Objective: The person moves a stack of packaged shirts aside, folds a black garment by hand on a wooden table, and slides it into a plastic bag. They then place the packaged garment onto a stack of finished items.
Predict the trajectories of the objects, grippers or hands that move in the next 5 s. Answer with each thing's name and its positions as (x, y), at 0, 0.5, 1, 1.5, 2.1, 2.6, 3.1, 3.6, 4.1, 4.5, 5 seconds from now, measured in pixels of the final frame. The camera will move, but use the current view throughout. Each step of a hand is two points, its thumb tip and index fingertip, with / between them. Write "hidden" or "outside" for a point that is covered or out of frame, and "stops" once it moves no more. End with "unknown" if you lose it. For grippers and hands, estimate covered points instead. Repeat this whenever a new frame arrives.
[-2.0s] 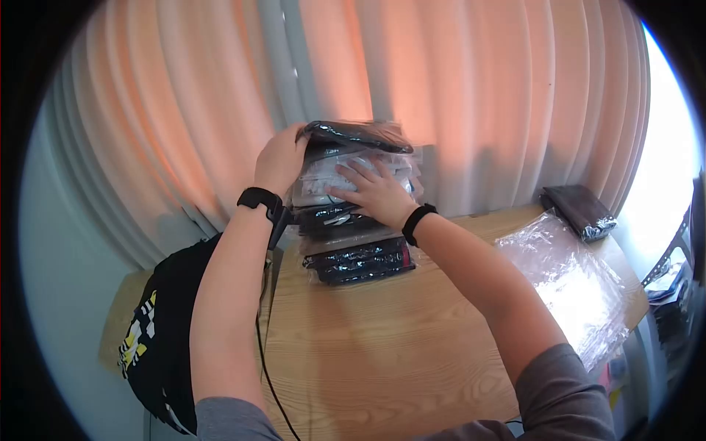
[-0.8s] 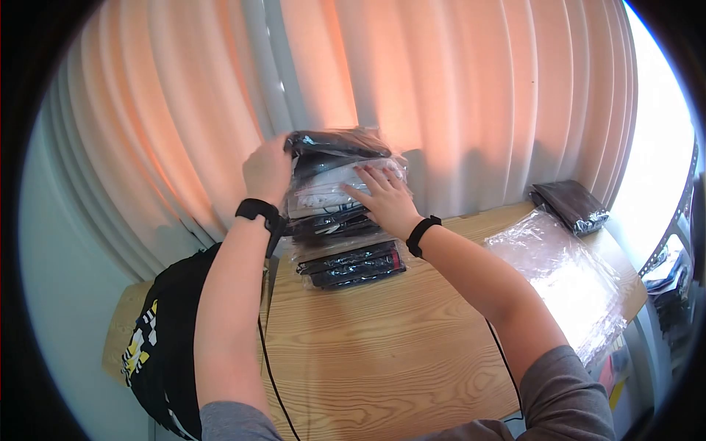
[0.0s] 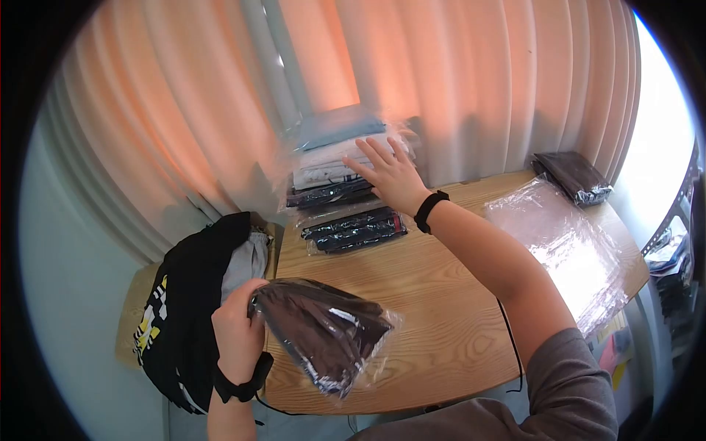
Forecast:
dark brown garment in clear plastic bag: (325, 331) (330, 336) (345, 332) (350, 320) (374, 299) (406, 342) (410, 340) (411, 345) (400, 340) (398, 335) (404, 336)
left hand: (262, 304)/(262, 285) (268, 316)/(270, 295) (286, 315)/(288, 296) (291, 308)/(295, 293) (318, 300)/(320, 288) (341, 361)/(331, 334) (341, 303)/(339, 306) (348, 319)/(340, 307) (338, 318)/(328, 302) (333, 315)/(325, 305) (322, 312)/(327, 319)
right hand: (375, 178)/(347, 158) (392, 158)/(417, 149) (364, 161)/(385, 147) (405, 189)/(424, 174) (432, 309)/(426, 287) (491, 313)/(483, 300) (463, 283)/(467, 286) (469, 292)/(473, 292) (460, 289)/(461, 285) (451, 314)/(454, 323) (469, 300)/(472, 311)

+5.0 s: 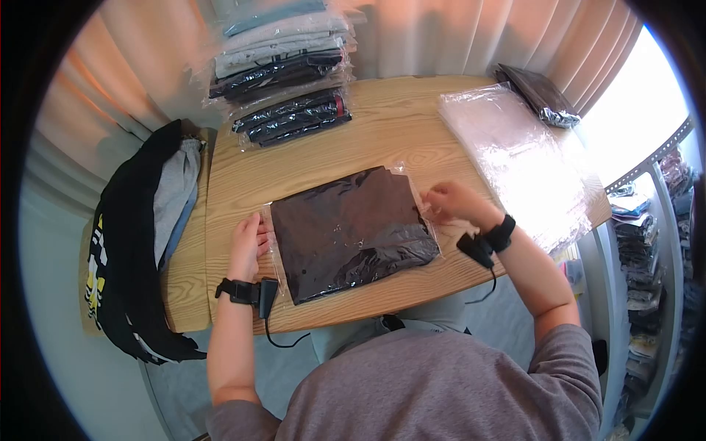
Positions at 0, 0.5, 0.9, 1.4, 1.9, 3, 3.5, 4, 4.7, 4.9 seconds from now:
dark brown garment in clear plastic bag: (350, 233) (349, 233) (351, 233) (374, 238) (445, 281) (571, 71) (551, 82) (541, 87) stops
left hand: (255, 211)/(262, 219) (260, 206)/(267, 218) (263, 207)/(268, 218) (307, 226)/(302, 220) (382, 270)/(374, 263) (328, 274)/(329, 274) unknown
right hand: (423, 190)/(426, 204) (399, 165)/(404, 175) (407, 164)/(405, 171) (467, 275)/(460, 277) (476, 309)/(457, 295) (602, 81)/(597, 76) unknown

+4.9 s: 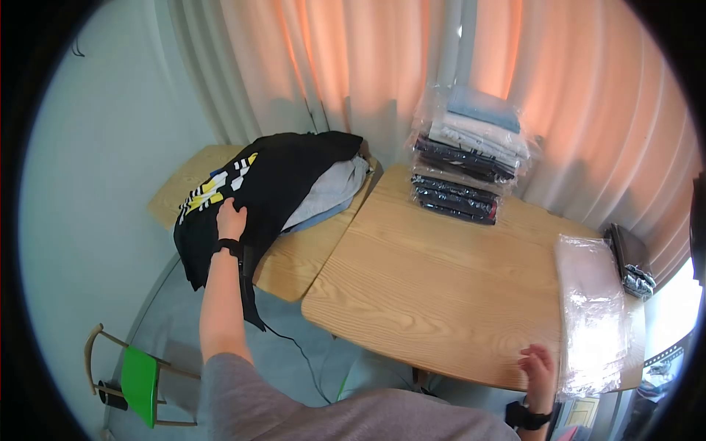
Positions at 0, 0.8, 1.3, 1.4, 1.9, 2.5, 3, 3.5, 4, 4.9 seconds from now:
black trousers: (268, 193) (312, 235) (308, 264) (308, 268) (295, 288) (262, 294) (244, 289) (260, 310) (241, 319) (137, 278)
left hand: (244, 207)/(235, 200) (342, 246)/(337, 246) (251, 240)/(234, 235) (252, 237)/(238, 233) (214, 258)/(213, 244) (151, 285)/(161, 281) (205, 321)/(204, 301) (215, 324)/(201, 289) (196, 310)/(184, 285) (54, 238)/(48, 212)
right hand: (533, 355)/(533, 347) (524, 352)/(521, 348) (523, 350)/(520, 347) (520, 350)/(517, 346) (412, 327)/(417, 305) (319, 259)/(311, 259) (219, 308)/(228, 312) (236, 320)/(239, 308) (246, 320)/(246, 298) (268, 359)/(265, 343)

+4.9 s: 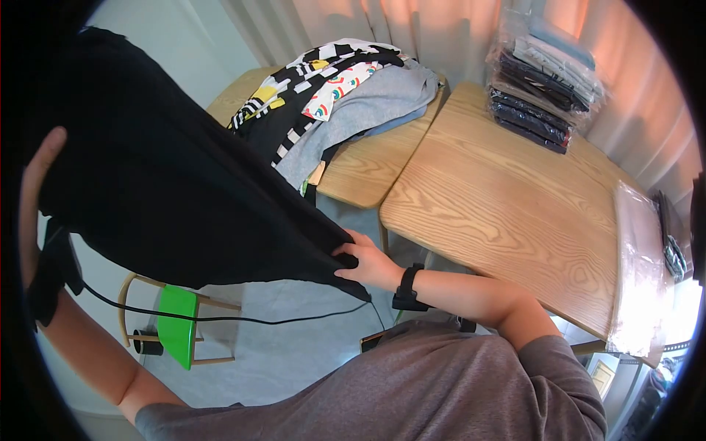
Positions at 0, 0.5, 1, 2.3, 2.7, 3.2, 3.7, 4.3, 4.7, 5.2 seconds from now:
black trousers: (182, 193) (157, 211) (216, 220) (532, 240) (529, 240) (532, 252) (541, 253) (537, 252) (527, 250) (535, 249)
right hand: (340, 273)/(336, 255) (359, 262)/(364, 252) (406, 245)/(405, 236) (640, 290)/(643, 299) (642, 281)/(642, 289) (657, 279)/(653, 283) (649, 286)/(647, 287) stops

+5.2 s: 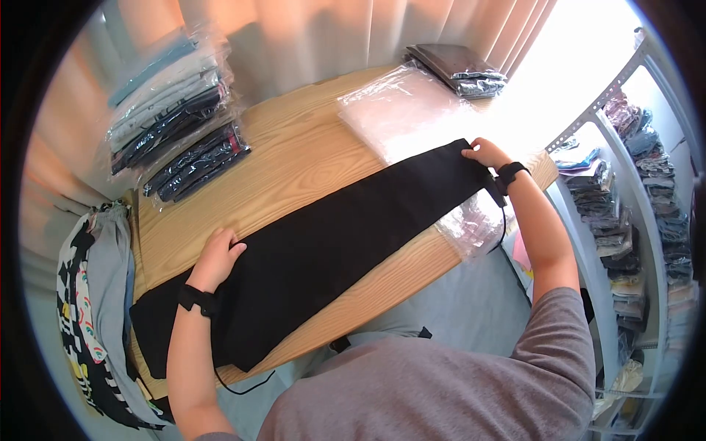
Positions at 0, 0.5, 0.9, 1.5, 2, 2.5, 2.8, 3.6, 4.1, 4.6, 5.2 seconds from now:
black trousers: (311, 256) (313, 255) (309, 242) (259, 281) (259, 281) (259, 281) (252, 286) (249, 286) (251, 286) stops
left hand: (242, 247)/(232, 245) (242, 247)/(231, 244) (245, 234)/(236, 236) (211, 269)/(207, 256) (188, 321)/(166, 295) (248, 357)/(227, 326) (236, 357)/(235, 344) (225, 362)/(225, 348) (226, 363)/(224, 350) (226, 362)/(221, 350) (217, 367)/(208, 354)
right hand: (460, 150)/(468, 150) (473, 163)/(479, 164) (477, 158)/(476, 144) (295, 307)/(281, 293) (298, 327)/(272, 306) (293, 322)/(272, 304) (293, 325)/(272, 304) (272, 330)/(256, 318) (280, 321)/(263, 314) (296, 312)/(284, 304) (286, 293)/(283, 285)

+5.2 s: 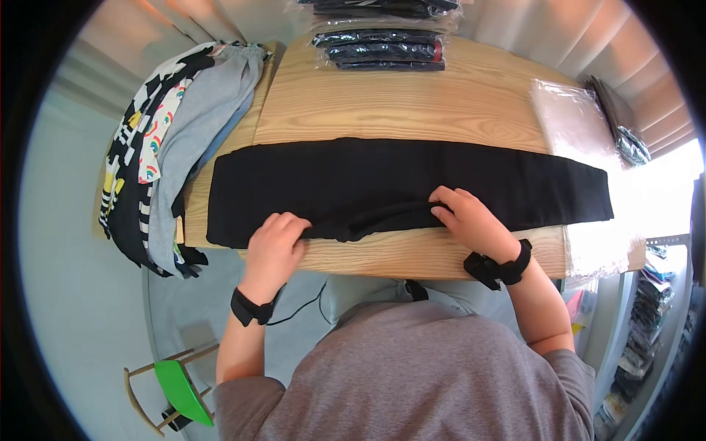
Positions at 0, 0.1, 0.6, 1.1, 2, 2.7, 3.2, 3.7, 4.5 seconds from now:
black trousers: (389, 185) (389, 186) (387, 188) (386, 190) (381, 205) (380, 205) (384, 197) (389, 195) (442, 193)
left hand: (304, 245)/(306, 227) (280, 245)/(283, 229) (229, 234)/(234, 225) (343, 249)/(361, 231) (344, 275)/(347, 272) (347, 279)/(352, 274) (343, 268)/(348, 255) (323, 239)/(321, 228) (354, 238)/(355, 220)
right hand: (437, 211)/(435, 202) (438, 211)/(435, 203) (433, 217)/(432, 209) (434, 223)/(435, 211) (409, 211)/(406, 204) (371, 142)/(372, 139) (398, 259)/(392, 241) (422, 233)/(427, 231) (548, 208)/(555, 199)

